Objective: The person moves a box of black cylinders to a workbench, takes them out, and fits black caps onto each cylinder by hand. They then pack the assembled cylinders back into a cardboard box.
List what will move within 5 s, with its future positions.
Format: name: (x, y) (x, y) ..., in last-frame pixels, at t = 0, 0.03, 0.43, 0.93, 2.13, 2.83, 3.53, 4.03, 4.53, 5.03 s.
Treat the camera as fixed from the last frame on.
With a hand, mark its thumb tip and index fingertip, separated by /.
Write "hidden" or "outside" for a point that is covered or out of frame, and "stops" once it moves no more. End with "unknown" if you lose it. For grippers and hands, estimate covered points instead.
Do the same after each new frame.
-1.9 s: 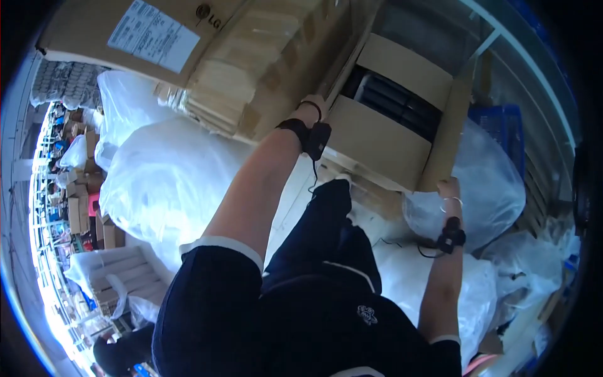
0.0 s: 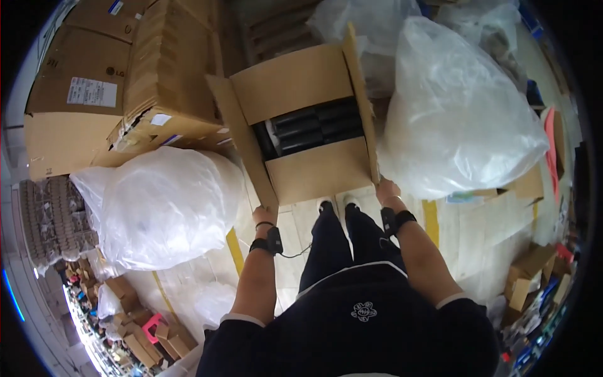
open cardboard box of black cylinders: (305, 129) (306, 131) (304, 168) (287, 193) (315, 240) (371, 269) (419, 278) (449, 276) (473, 267) (501, 256)
left hand: (271, 207)/(265, 211) (272, 210)/(266, 214) (283, 242)/(278, 245) (283, 252)/(283, 254) (331, 288)/(331, 285) (398, 307)/(398, 304) (442, 301)/(442, 300) (474, 294)/(472, 292) (496, 281)/(494, 280) (515, 271)/(514, 270)
right hand: (378, 184)/(379, 179) (378, 183)/(378, 178) (376, 203)/(376, 198) (367, 201)/(367, 195) (372, 203)/(374, 199) (414, 217)/(415, 215) (450, 217)/(452, 215) (477, 213)/(477, 210) (489, 193)/(488, 191) (516, 200)/(514, 199)

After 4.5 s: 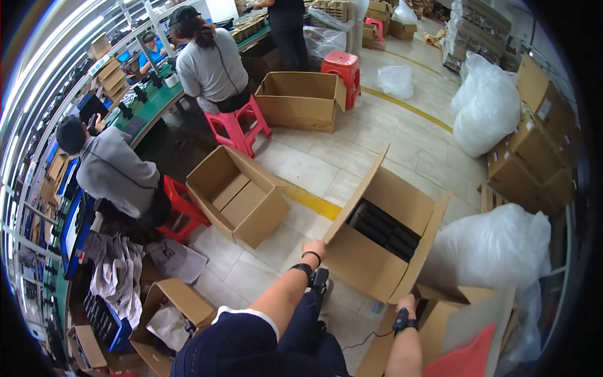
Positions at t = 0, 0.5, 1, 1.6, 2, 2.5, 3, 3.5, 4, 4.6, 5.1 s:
open cardboard box of black cylinders: (383, 233) (362, 274) (332, 324) (287, 369) outside outside outside outside outside outside outside
left hand: (335, 248)/(332, 250) (295, 288)/(292, 289) (266, 332)/(265, 330) (231, 368)/(230, 367) outside outside outside outside outside outside outside
right hand: (413, 305)/(412, 306) (381, 337)/(380, 337) (351, 374)/(351, 374) outside outside outside outside outside outside outside outside

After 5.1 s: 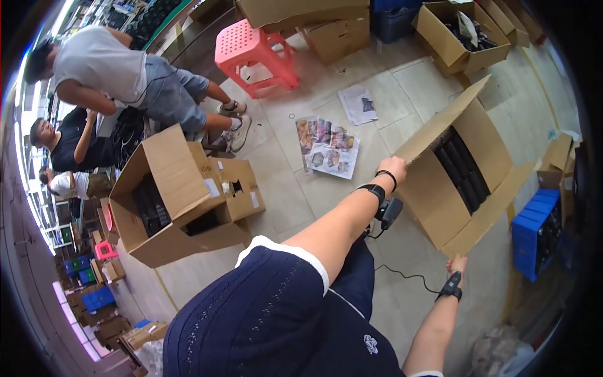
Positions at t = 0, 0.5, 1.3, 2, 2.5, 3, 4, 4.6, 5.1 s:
open cardboard box of black cylinders: (460, 172) (417, 208) (352, 257) (310, 284) (284, 304) (256, 308) (212, 311) (191, 307) (181, 303)
left hand: (405, 171)/(402, 171) (350, 216)/(350, 216) (289, 261)/(288, 261) (255, 278)/(255, 275) (230, 286)/(231, 283) (215, 290)/(217, 287) (185, 288)/(186, 285) (166, 288)/(168, 286) (157, 282)/(159, 280)
right hand: (457, 255)/(455, 254) (419, 282)/(418, 282) (367, 315)/(366, 313) (325, 332)/(328, 328) (291, 339)/(294, 336) (267, 344)/(265, 342) (215, 335)/(219, 335) (202, 331)/(204, 330) (187, 325)/(190, 324)

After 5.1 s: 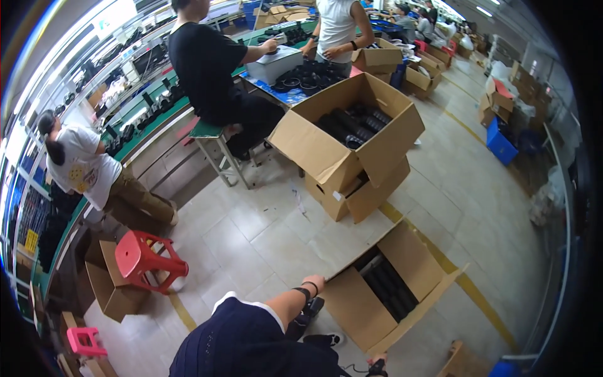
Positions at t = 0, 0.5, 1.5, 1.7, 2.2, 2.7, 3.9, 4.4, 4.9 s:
open cardboard box of black cylinders: (385, 285) (388, 286) (388, 287) (388, 286) (388, 287) (389, 286) (387, 289) (369, 309) (328, 331)
left hand: (325, 283)/(321, 284) (323, 284)/(320, 284) (320, 285)/(319, 283) (320, 285)/(319, 283) (321, 285)/(320, 284) (322, 285)/(320, 284) (326, 286)/(324, 287) (307, 310)/(305, 308) (261, 339)/(261, 338)
right hand: (381, 349)/(381, 348) (380, 354)/(380, 352) (377, 354)/(377, 352) (378, 354)/(378, 352) (377, 354)/(377, 351) (378, 354)/(379, 352) (378, 348)/(380, 351) (375, 362)/(375, 363) (345, 375)/(348, 376)

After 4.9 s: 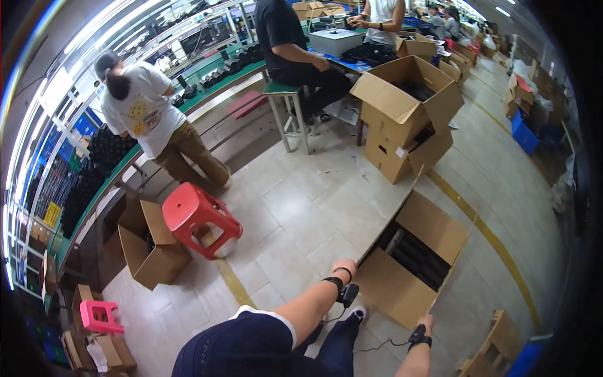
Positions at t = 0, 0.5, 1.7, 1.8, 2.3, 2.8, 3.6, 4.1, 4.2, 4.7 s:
open cardboard box of black cylinders: (412, 257) (380, 283) (379, 287) (380, 289) (368, 294) (361, 311) (330, 325) (354, 349) (323, 337) (295, 349)
left hand: (354, 269)/(351, 269) (315, 300)/(310, 301) (305, 300)/(304, 298) (305, 299)/(305, 297) (297, 290)/(296, 289) (291, 307)/(290, 306) (256, 325)/(254, 323) (265, 335)/(265, 334) (259, 334)/(260, 333) (238, 356)/(240, 355)
right hand: (421, 317)/(422, 320) (389, 342)/(390, 344) (381, 350)/(381, 352) (379, 353)/(379, 355) (355, 354)/(357, 357) (368, 368)/(363, 369) outside outside outside outside

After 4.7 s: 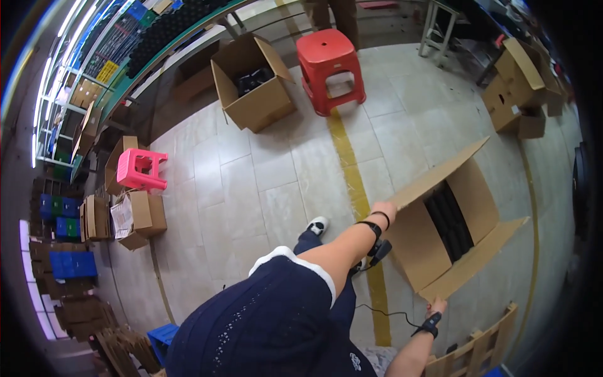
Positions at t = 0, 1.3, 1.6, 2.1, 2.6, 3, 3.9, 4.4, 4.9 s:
open cardboard box of black cylinders: (447, 221) (367, 269) (358, 267) (331, 275) (295, 265) (248, 243) (185, 218) (172, 210) (182, 209)
left hand: (389, 214)/(388, 214) (314, 224)/(313, 222) (306, 218)/(306, 213) (280, 224)/(280, 220) (252, 211)/(256, 208) (213, 195)/(217, 193) (165, 180)/(168, 181) (153, 171)/(155, 169) (166, 146)/(167, 138)
right hand: (439, 294)/(437, 295) (324, 322)/(323, 321) (318, 311)/(317, 313) (293, 310)/(292, 312) (266, 299)/(267, 300) (224, 275)/(225, 277) (178, 260)/(180, 260) (155, 252)/(157, 252) (167, 253)/(171, 261)

